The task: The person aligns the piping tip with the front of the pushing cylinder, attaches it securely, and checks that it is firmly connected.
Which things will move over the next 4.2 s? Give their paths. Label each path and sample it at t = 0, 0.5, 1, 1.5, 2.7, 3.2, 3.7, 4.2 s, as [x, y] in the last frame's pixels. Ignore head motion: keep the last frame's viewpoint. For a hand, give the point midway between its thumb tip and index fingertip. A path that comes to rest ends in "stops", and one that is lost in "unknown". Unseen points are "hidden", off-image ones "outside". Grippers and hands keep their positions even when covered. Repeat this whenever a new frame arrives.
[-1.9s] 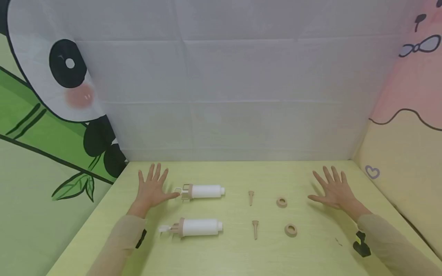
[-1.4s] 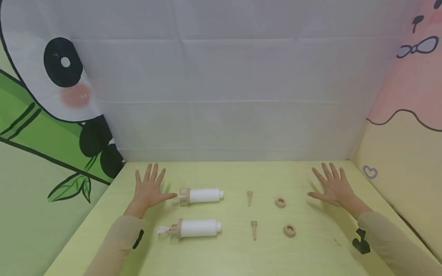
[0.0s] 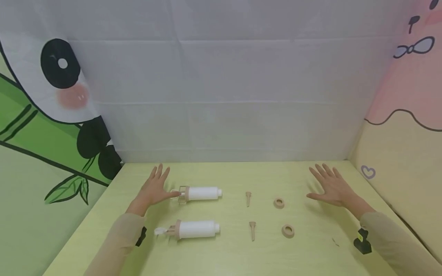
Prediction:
left hand: [168, 180] [175, 181] [183, 181] [192, 180] [222, 187] [230, 196] [239, 198] [239, 197]
right hand: [302, 181] [295, 181] [283, 186] [276, 188] [272, 193] [273, 197] stops

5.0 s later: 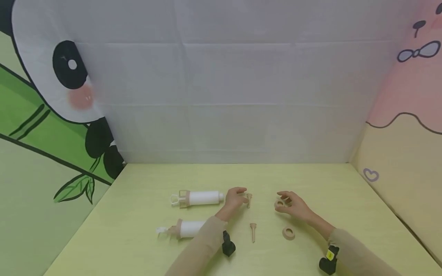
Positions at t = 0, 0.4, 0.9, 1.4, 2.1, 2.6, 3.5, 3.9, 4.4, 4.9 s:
long beige piping tip: [249, 200] [250, 201] [250, 205] [253, 204] [255, 201] [252, 198] [254, 190] [256, 189] [262, 190] [262, 191]
beige coupler ring: [279, 205] [280, 205] [281, 205] [281, 205] [274, 203] [265, 200] [260, 193] [260, 191] stops
left hand: [241, 195] [244, 199] [243, 200] [243, 199] [246, 196] [242, 192] [243, 185] [247, 186] [250, 187] [251, 188]
right hand: [270, 200] [270, 200] [271, 202] [272, 204] [265, 202] [257, 199] [253, 192] [254, 190] stops

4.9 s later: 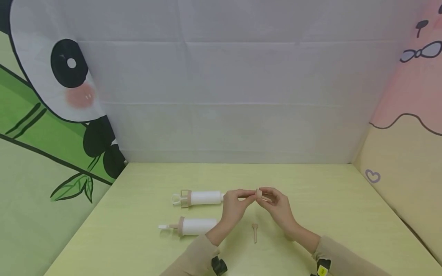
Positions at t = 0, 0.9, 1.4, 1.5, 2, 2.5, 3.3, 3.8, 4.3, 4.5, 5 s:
left hand: [251, 193] [250, 196] [250, 195] [250, 195] [250, 195] [247, 196] [201, 185] [187, 188] [189, 195] [189, 198] [186, 195]

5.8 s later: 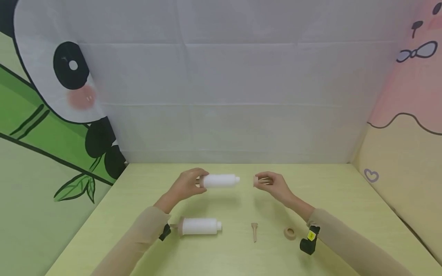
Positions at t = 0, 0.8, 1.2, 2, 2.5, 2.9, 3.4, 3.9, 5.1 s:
white piping cylinder with beige plunger end: [215, 181] [222, 180] [222, 181] [226, 180] [225, 179] [227, 179] [228, 178] [226, 178] [223, 178]
left hand: [201, 182] [209, 181] [209, 182] [213, 181] [212, 180] [213, 179] [214, 179] [212, 180] [210, 180]

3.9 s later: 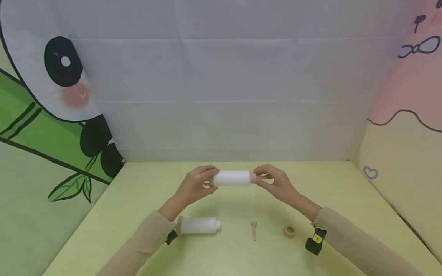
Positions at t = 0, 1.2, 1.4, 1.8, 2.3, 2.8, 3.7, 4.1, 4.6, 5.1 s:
white piping cylinder with beige plunger end: [226, 179] [223, 179] [224, 180] [225, 181] [226, 181] [225, 181] [226, 182] [226, 184] [222, 186] [210, 185]
long beige piping tip: [261, 178] [259, 179] [259, 180] [260, 181] [261, 182] [261, 181] [262, 183] [262, 186] [259, 189] [244, 186]
beige coupler ring: [253, 177] [250, 179] [251, 180] [252, 181] [253, 182] [252, 180] [254, 183] [253, 185] [249, 188] [235, 186]
left hand: [211, 179] [209, 180] [209, 180] [210, 181] [211, 182] [211, 181] [212, 183] [212, 184] [208, 186] [197, 185]
right hand: [247, 178] [245, 180] [246, 182] [246, 183] [247, 182] [246, 182] [247, 185] [247, 186] [248, 186] [252, 189]

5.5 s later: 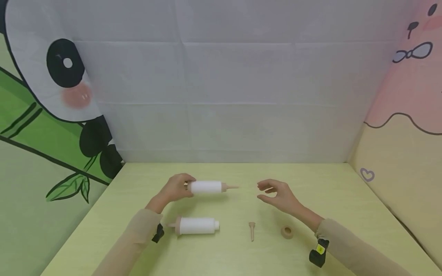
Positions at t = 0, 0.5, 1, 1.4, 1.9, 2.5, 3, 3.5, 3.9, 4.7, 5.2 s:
white piping cylinder with beige plunger end: [201, 187] [196, 192] [196, 195] stops
long beige piping tip: [232, 187] [227, 192] [226, 196] stops
beige coupler ring: [224, 187] [219, 192] [219, 195] stops
left hand: [189, 188] [185, 191] [184, 195] [184, 196] [185, 193] [196, 187] [224, 202] [241, 214] [246, 222] stops
right hand: [251, 190] [249, 193] [248, 194] [246, 196] [246, 196] [249, 199] [252, 206] [260, 210] [266, 213] [275, 221] [278, 227]

